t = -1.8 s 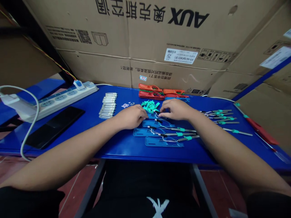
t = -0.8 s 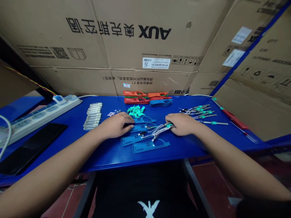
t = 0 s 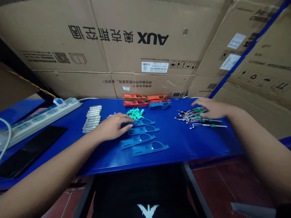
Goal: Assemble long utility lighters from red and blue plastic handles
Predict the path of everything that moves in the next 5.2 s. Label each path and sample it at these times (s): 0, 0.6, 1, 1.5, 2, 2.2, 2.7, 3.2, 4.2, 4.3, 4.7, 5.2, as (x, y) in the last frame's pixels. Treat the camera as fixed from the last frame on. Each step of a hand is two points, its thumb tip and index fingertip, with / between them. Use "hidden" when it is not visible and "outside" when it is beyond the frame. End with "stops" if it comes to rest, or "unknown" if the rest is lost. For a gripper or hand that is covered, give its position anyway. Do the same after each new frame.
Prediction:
left hand: (132, 126)/(135, 123) (134, 144)/(138, 133) (126, 159)/(125, 135) (126, 113)/(126, 112) (118, 112)/(119, 108) (122, 112)/(121, 109) (126, 110)/(122, 104) (127, 109)/(124, 107) (133, 118)/(134, 117) (134, 138)/(132, 129) (130, 152)/(130, 140) (128, 147)/(124, 146)
right hand: (198, 115)/(190, 108) (156, 157)/(152, 147) (152, 157)/(154, 157) (143, 143)/(143, 140) (145, 107)/(142, 101) (143, 107)/(142, 101) (142, 105)/(144, 102) (141, 103)/(145, 103) (152, 144)/(143, 124) (153, 150)/(145, 131) (149, 149)/(148, 144) (146, 148)/(146, 144)

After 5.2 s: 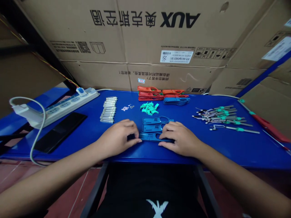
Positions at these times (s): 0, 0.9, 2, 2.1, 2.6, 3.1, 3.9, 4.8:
bunch of blue handle halves: (153, 132) (154, 132) (158, 126) (158, 126) (159, 118) (160, 118) (158, 127) (144, 101)
pile of green plastic triggers: (150, 108) (150, 108) (150, 108) (150, 108) (150, 108) (150, 108) (151, 109) (158, 128)
left hand: (142, 140)/(138, 139) (141, 143)/(142, 132) (148, 134)/(147, 126) (147, 135)/(146, 128) (148, 126)/(146, 119) (150, 126)/(146, 120) (155, 108)/(153, 104) (162, 135)/(165, 125)
right hand: (160, 144)/(159, 140) (165, 144)/(167, 141) (172, 132)/(173, 130) (173, 132)/(173, 130) (172, 121)/(172, 119) (171, 123)/(173, 119) (162, 134)/(165, 129) (145, 106)/(147, 100)

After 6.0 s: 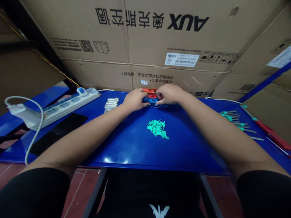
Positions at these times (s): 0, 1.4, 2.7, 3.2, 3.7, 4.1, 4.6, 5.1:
pile of green plastic triggers: (157, 128) (157, 128) (157, 128) (157, 128) (149, 117) (151, 112) stops
left hand: (149, 104)/(147, 97) (145, 107)/(145, 98) (146, 106)/(144, 95) (147, 97)/(143, 87) (120, 79)/(121, 84) (125, 90)/(123, 93) (129, 89)/(128, 92) (128, 91)/(127, 95)
right hand: (158, 105)/(161, 99) (162, 104)/(166, 102) (164, 106)/(166, 102) (160, 105)/(160, 100) (146, 125)/(141, 121) (166, 132)/(159, 128) (245, 141)/(249, 129) (235, 139)/(238, 131)

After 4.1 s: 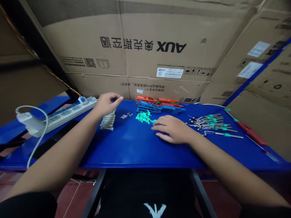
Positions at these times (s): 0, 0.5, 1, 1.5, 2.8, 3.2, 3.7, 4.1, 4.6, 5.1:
single blue handle half: hidden hidden hidden (151, 105) (151, 105) (161, 124) (160, 137) (159, 137) (154, 136) (159, 137)
wired lighter nozzle with green collar: (226, 134) (226, 134) (226, 134) (226, 134) (226, 134) (226, 134) (227, 137) (189, 129) (163, 131) (179, 124)
left hand: (123, 98)/(121, 101) (126, 97)/(126, 100) (125, 99)/(125, 102) (140, 113)/(139, 115) (139, 102)/(141, 103) (144, 120)/(144, 122) (145, 137)/(147, 138) (150, 133)/(150, 130) (151, 135)/(153, 126) (148, 130)/(148, 129)
right hand: (159, 133)/(153, 130) (228, 139)/(231, 129) (221, 138)/(223, 131) (189, 103)/(186, 103) (201, 101)/(200, 103) (210, 114)/(209, 115) (220, 137)/(219, 137) (186, 131)/(182, 130) (159, 133)/(156, 133) (174, 129)/(171, 128)

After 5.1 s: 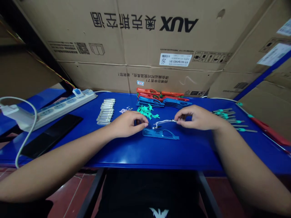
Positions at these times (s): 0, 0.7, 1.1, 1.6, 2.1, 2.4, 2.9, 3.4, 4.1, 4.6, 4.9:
single blue handle half: (161, 134) (158, 135) (156, 134) (154, 133) (153, 136) (152, 137) (151, 136) (152, 136) (154, 135) (155, 135) (161, 135)
wired lighter nozzle with green collar: (185, 120) (175, 142) (180, 147) (182, 146) (185, 146) (184, 147) (157, 136) (158, 136) (163, 137) (166, 137) (180, 140)
left hand: (148, 126)/(148, 125) (147, 133)/(151, 134) (147, 135)/(153, 137) (149, 132)/(153, 131) (147, 134)/(151, 132) (146, 133)/(150, 133) (146, 132)/(150, 133) (147, 132)/(155, 131) (147, 132)/(155, 133) (146, 132)/(155, 132) (154, 137)/(160, 135)
right hand: (178, 125)/(175, 124) (175, 147)/(172, 143) (161, 140)/(159, 136) (162, 134)/(152, 131) (164, 133)/(156, 133) (163, 136)/(155, 137) (160, 133)/(155, 134) (161, 134)/(154, 135) (164, 139)/(161, 137) (167, 140)/(165, 142) (175, 147)/(172, 148)

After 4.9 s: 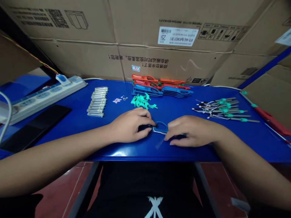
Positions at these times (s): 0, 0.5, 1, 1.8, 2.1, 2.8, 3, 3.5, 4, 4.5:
single blue handle half: (158, 127) (163, 128) (163, 127) (164, 126) (164, 126) stops
wired lighter nozzle with green collar: (179, 134) (182, 130) (181, 126) (182, 126) (182, 125) (175, 125) (172, 126) stops
left hand: (151, 129)/(157, 126) (158, 133)/(159, 132) (157, 131)/(159, 131) (158, 129)/(159, 129) (159, 128)/(160, 129) (159, 126)/(160, 126) (159, 125)/(160, 126) (159, 127)/(161, 129) (159, 127)/(161, 128) (160, 128)/(163, 128)
right hand: (173, 140)/(170, 141) (176, 134)/(174, 134) (173, 129)/(169, 129) (175, 128)/(172, 129) (175, 127)/(172, 129) (172, 125)/(168, 127) (173, 126)/(170, 127) (172, 128)/(172, 126) (172, 125)/(170, 127) (172, 123)/(170, 126)

